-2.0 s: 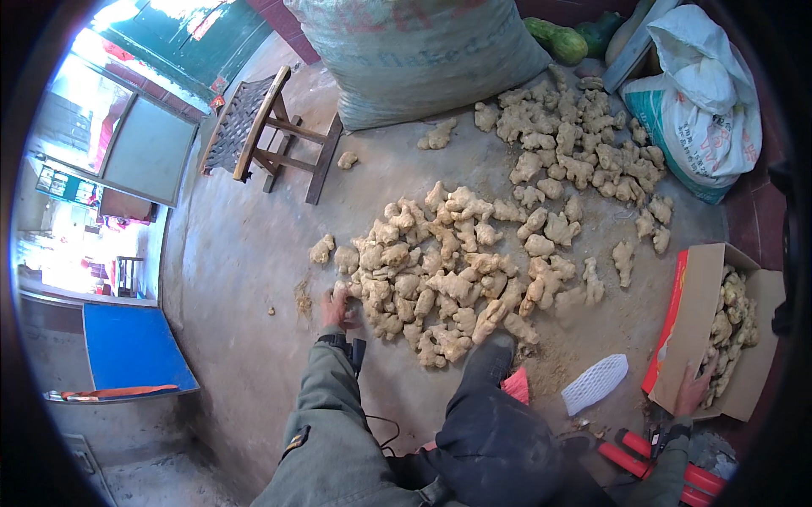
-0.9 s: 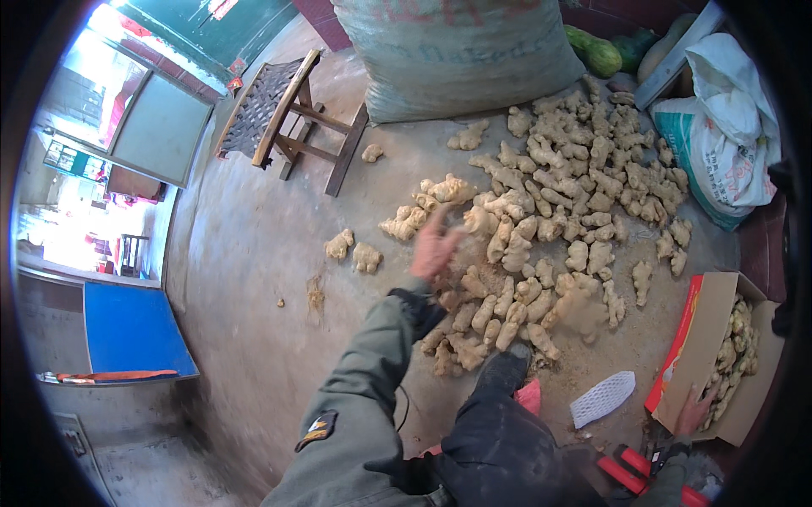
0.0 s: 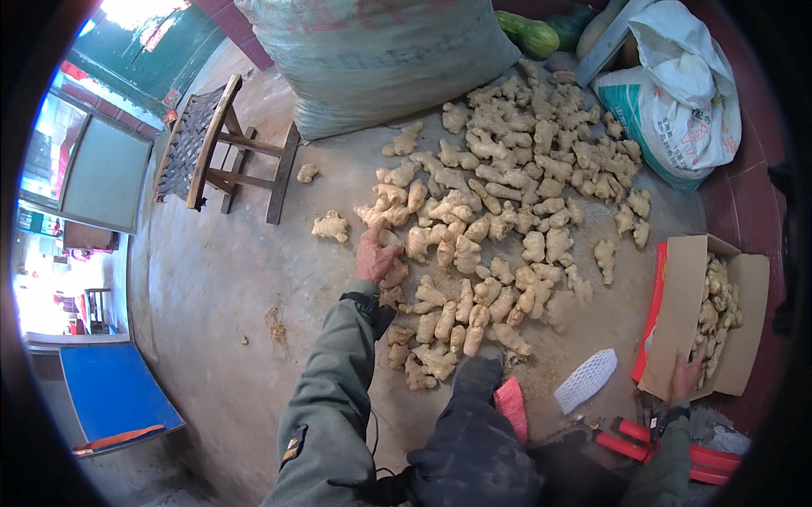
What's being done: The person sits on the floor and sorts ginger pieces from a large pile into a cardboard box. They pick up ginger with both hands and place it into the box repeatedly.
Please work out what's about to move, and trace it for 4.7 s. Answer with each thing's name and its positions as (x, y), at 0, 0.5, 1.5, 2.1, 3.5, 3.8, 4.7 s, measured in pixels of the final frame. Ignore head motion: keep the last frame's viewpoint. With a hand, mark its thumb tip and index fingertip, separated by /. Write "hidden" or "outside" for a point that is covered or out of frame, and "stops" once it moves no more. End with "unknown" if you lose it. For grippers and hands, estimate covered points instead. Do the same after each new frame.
bunch of ginger pieces: (461, 330) (461, 330) (474, 324) (482, 327) (528, 343) (640, 348) (715, 365)
left hand: (391, 246)/(382, 218) (391, 374)/(370, 346) (454, 328)/(428, 297) (467, 328)/(447, 293) (500, 348)/(510, 304) (616, 358)/(630, 301) (627, 370)/(638, 346)
right hand: (684, 350)/(705, 336) (683, 351)/(704, 336) (629, 344)/(633, 332) (502, 350)/(523, 324) (529, 346)/(518, 336) (622, 358)/(620, 340) (687, 377)/(705, 370)

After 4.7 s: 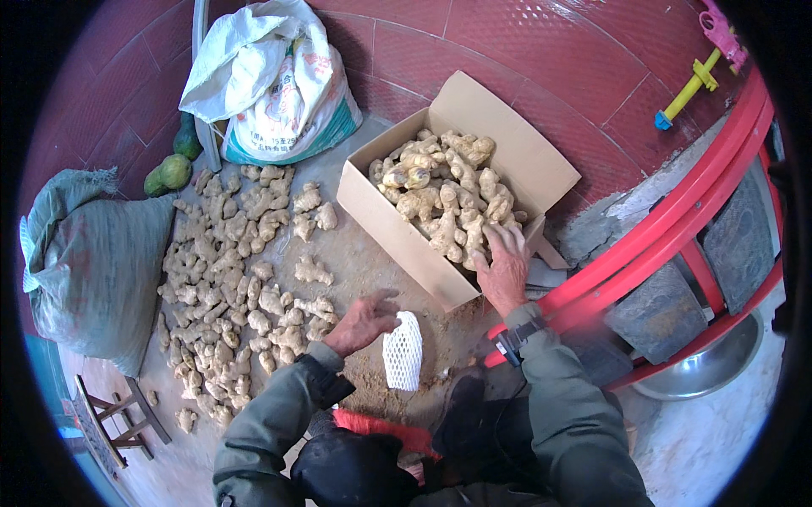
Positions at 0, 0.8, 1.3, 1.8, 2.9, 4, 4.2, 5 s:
red cardboard box: (453, 196) (453, 196) (453, 196) (457, 201) (458, 201) (454, 198) (452, 194) (440, 207)
left hand: (397, 325)/(396, 295) (325, 397)/(324, 386) (319, 405)/(319, 394) (316, 406)/(316, 395) (312, 411)/(312, 400) (333, 190)/(319, 156) (356, 154)/(351, 136) (324, 194)/(323, 186)
right hand: (479, 254)/(491, 227) (457, 316)/(462, 313) (509, 283)/(474, 292) (504, 275)/(484, 283) (483, 284)/(478, 280) (470, 288)/(477, 281) (471, 289)/(474, 281) (478, 298)/(491, 292)

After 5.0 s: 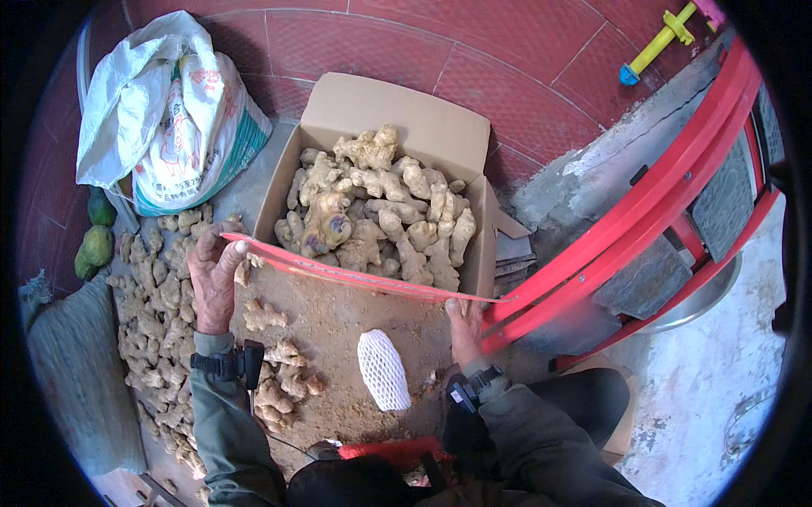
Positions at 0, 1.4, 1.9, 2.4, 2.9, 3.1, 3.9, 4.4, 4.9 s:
red cardboard box: (378, 209) (370, 197) (370, 193) (368, 191) (367, 189) (369, 189) (360, 191) (369, 195) (367, 203)
left hand: (243, 246)/(240, 233) (227, 191)/(218, 168) (232, 191)/(235, 175) (239, 169)/(236, 160) (236, 178)/(240, 160) (233, 175)/(234, 160) (226, 209)/(212, 180) (217, 376)/(208, 340) outside
right hand: (446, 300)/(457, 287) (418, 281)/(430, 270) (426, 279)/(433, 266) (441, 276)/(449, 267) (436, 277)/(456, 249) (438, 278)/(456, 253) (445, 284)/(470, 249) (458, 277)/(485, 228) (464, 283)/(466, 245)

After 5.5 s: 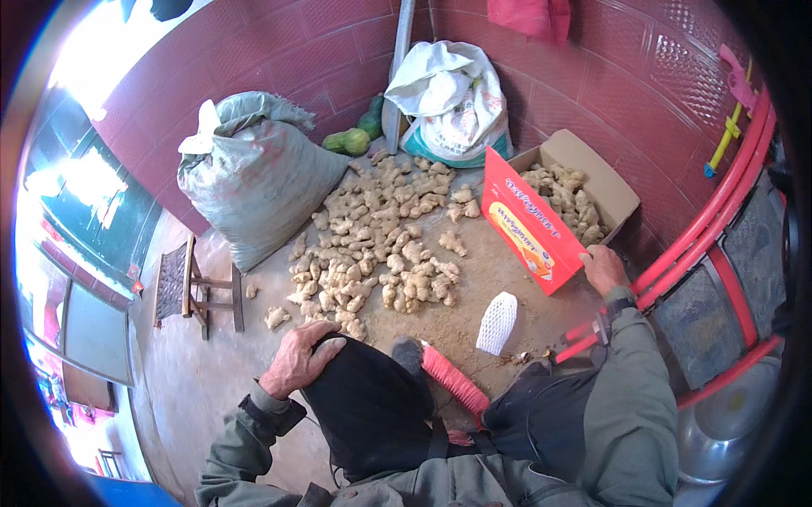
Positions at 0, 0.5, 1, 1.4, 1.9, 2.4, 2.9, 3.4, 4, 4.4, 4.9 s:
small ginger piece: hidden hidden hidden (457, 380) (457, 380) (457, 380) (453, 383) (453, 363) (512, 228) hidden hidden
left hand: (341, 343)/(338, 330) (337, 341)/(333, 330) (334, 339)/(329, 329) (354, 353)/(345, 325) (344, 350)/(335, 324) (336, 355)/(329, 330) (334, 352)/(326, 333) (332, 353)/(326, 330) (338, 354)/(330, 331) (345, 355)/(338, 332) (347, 341)/(339, 322)
right hand: (581, 255)/(590, 259) (585, 251)/(593, 253) (587, 249)/(594, 248) (584, 258)/(596, 246) (598, 249)/(610, 248) (498, 302)/(504, 297) (462, 385)/(459, 377) (452, 363)/(456, 359) (522, 214)/(516, 225) (500, 267)/(504, 276) (478, 284)/(478, 276)

